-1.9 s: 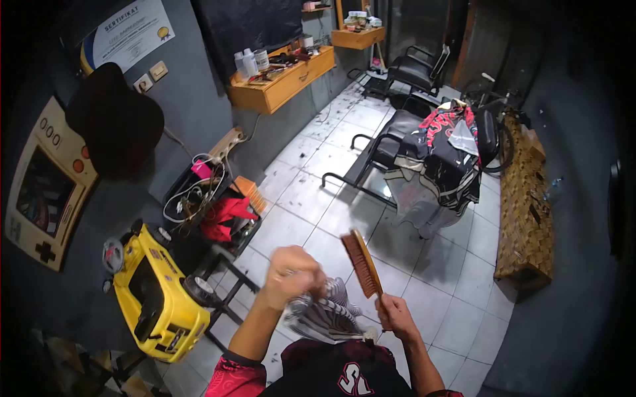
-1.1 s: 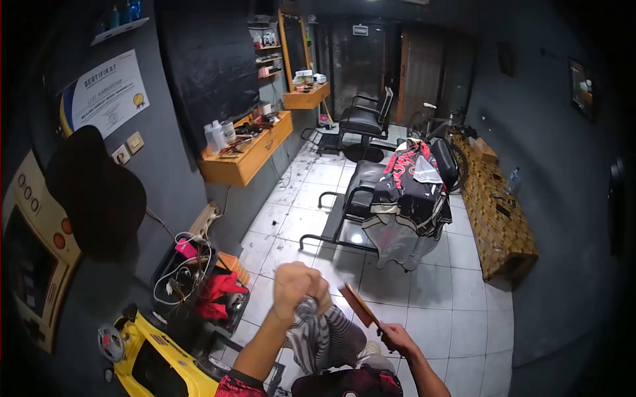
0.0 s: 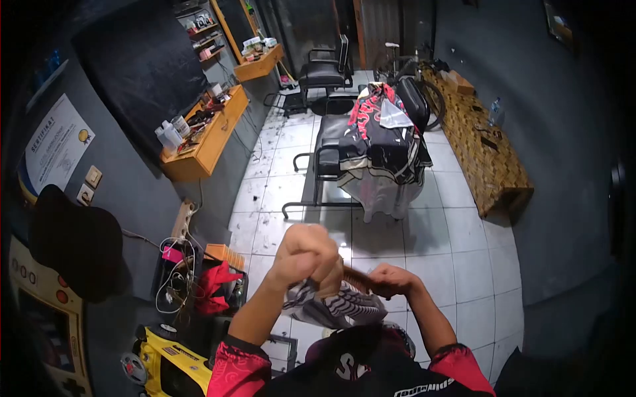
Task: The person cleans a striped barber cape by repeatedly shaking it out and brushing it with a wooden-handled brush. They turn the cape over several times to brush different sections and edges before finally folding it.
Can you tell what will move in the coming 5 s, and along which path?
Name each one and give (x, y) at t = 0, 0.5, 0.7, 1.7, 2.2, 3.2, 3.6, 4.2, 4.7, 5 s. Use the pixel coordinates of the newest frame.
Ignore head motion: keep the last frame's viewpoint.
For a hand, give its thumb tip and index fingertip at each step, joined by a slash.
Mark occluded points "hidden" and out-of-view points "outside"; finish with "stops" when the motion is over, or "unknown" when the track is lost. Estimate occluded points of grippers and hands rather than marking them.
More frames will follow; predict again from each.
striped barber cape: (336, 306) (275, 285) (300, 269) (317, 244) (281, 261) (284, 267) (304, 282) (290, 280) (275, 264) (282, 249)
wooden-handled brush: (358, 279) (392, 296) (377, 258) (345, 215) (384, 304) (374, 281) (333, 233) (345, 235) (351, 243) (355, 248)
left hand: (288, 248)/(287, 278) (149, 201)/(168, 233) (186, 200)/(215, 227) (241, 214)/(272, 207) (230, 242)/(216, 224) (250, 219)/(246, 211) (293, 197)/(284, 198) (263, 217)/(263, 204) (246, 214)/(243, 203) (248, 211)/(241, 199)
right hand: (368, 276)/(373, 290) (393, 300)/(400, 303) (387, 271)/(389, 281) (364, 247)/(364, 266) (390, 302)/(400, 307) (384, 285)/(391, 291) (341, 272)/(343, 286) (364, 260)/(366, 275) (366, 302)/(367, 302) (370, 264)/(376, 275)

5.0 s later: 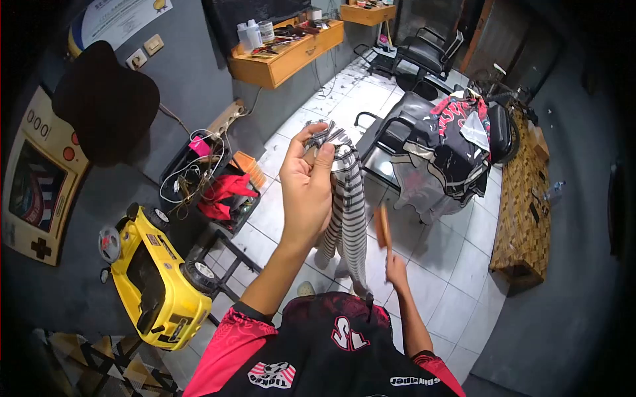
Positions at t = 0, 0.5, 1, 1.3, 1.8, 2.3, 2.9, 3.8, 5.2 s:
striped barber cape: (346, 203) (346, 193) (338, 238) (323, 245) (331, 250) (330, 238) (333, 229) (313, 240) (335, 306)
wooden-handled brush: (384, 230) (352, 261) (378, 203) (384, 200) (377, 199) (364, 280) (423, 270) (358, 271) (389, 290)
left hand: (331, 143)/(328, 126) (337, 148)/(331, 126) (336, 207)/(330, 188) (281, 225)/(291, 209) (277, 214)/(284, 200) (279, 289)/(283, 285) (282, 251)/(282, 234) (277, 281)/(282, 273) (342, 287)/(342, 276)
right hand: (390, 253)/(388, 266) (356, 269)/(357, 271) (355, 252)/(366, 242) (380, 248)/(378, 242) (404, 228)/(407, 221) (383, 304)/(384, 300) (405, 271)/(407, 260) (372, 307)/(375, 300) (357, 320)/(350, 321)

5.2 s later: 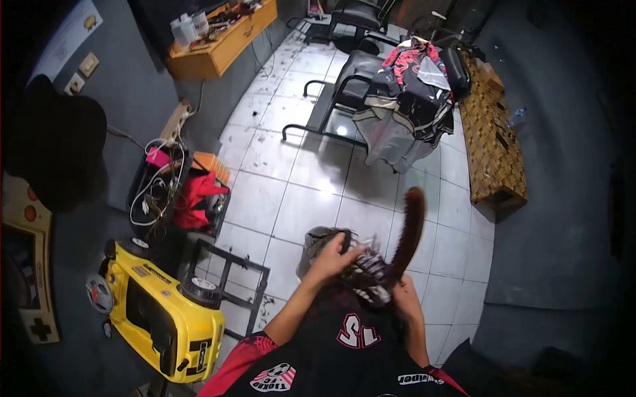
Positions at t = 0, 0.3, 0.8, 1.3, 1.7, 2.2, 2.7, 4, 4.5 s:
striped barber cape: (358, 270) (367, 248) (431, 283) (443, 284) (516, 253) (447, 257) (450, 294) (430, 298) (422, 294)
wooden-handled brush: (408, 236) (410, 252) (456, 271) (460, 260) (564, 253) (455, 291) (471, 302) (458, 307) (453, 292)
left hand: (358, 249)/(352, 239) (404, 277)/(406, 269) (430, 294)/(437, 285) (411, 258)/(415, 248) (494, 220)/(512, 204) (387, 302)/(391, 292) (412, 322)/(414, 314) (405, 314)/(396, 313) (396, 308)/(390, 307)
right hand: (388, 275)/(380, 279) (425, 287)/(425, 271) (467, 293)/(463, 289) (475, 279)/(471, 270) (550, 254)/(555, 246) (466, 313)/(461, 308) (480, 326)/(477, 320) (462, 321)/(460, 321) (449, 315)/(449, 314)

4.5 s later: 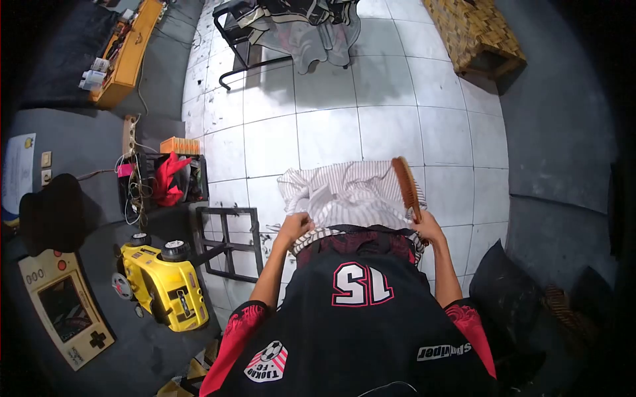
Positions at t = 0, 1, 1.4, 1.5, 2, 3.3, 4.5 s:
striped barber cape: (350, 198) (365, 173) (357, 182) (357, 179) (353, 184) (355, 167) (363, 166)
wooden-handled brush: (407, 189) (431, 149) (417, 204) (415, 213) (447, 194) (456, 131) (407, 113)
left hand: (312, 222)/(307, 222) (293, 172)/(290, 169) (278, 212)/(278, 203) (275, 213)/(276, 206) (254, 202)/(257, 187) (250, 165)/(257, 150) (345, 136)/(349, 148)
right hand: (407, 222)/(410, 219) (449, 184)/(452, 179) (424, 241)/(430, 238) (420, 254)/(421, 248) (437, 233)/(437, 227) (453, 168)/(450, 173) (418, 167)/(403, 177)

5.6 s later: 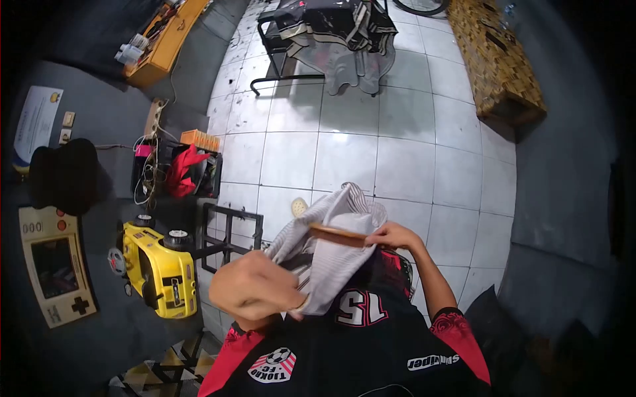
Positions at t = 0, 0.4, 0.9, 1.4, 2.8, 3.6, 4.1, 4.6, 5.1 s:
striped barber cape: (328, 253) (317, 259) (209, 273) (191, 282) (160, 304) (165, 310) (163, 322) (170, 314) (177, 321)
wooden-handled brush: (341, 236) (365, 202) (368, 237) (221, 202) (253, 214) (248, 219) (228, 222) (204, 225) (280, 235)
left hand: (294, 311)/(299, 309) (281, 338)/(295, 333) (165, 309)/(182, 296) (177, 267)/(189, 269) (140, 281)/(149, 281) (149, 295)/(157, 292) (145, 309)/(148, 296) (163, 302)/(162, 289) (160, 299)/(160, 288)
right hand: (375, 244)/(380, 245) (389, 218)/(394, 226) (371, 236)/(384, 240) (257, 240)/(268, 253) (268, 244)/(274, 255) (264, 244)/(269, 258) (300, 259)/(310, 255) (226, 276)/(226, 273) (284, 244)/(289, 254)

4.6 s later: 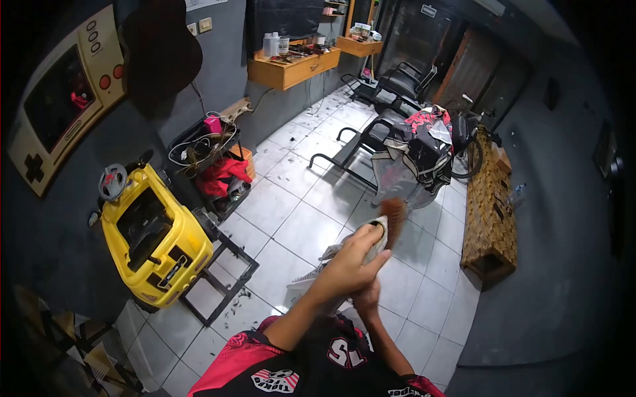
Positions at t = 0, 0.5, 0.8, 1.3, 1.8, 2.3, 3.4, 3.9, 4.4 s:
striped barber cape: (323, 278) (333, 290) (329, 239) (337, 287) (321, 245) (315, 273) (345, 294) (344, 305) (350, 284)
wooden-handled brush: (392, 223) (363, 274) (377, 209) (359, 270) (376, 255) (400, 232) hidden (377, 249) (356, 283)
left hand: (387, 250)/(383, 240) (369, 248)/(366, 239) (378, 249)/(373, 239) (363, 241)/(361, 237) (378, 249)/(375, 221) (380, 253)/(375, 230) (379, 260)/(380, 226) (381, 260)/(383, 264) (362, 243)/(367, 241)
right hand: (371, 273)/(357, 273) (364, 283)/(360, 294) (360, 270)/(349, 271) (362, 280)/(360, 295) (336, 304)/(339, 308) (391, 268)/(373, 276) (344, 309)/(350, 314) (383, 280)/(368, 292) (364, 293)/(365, 301)

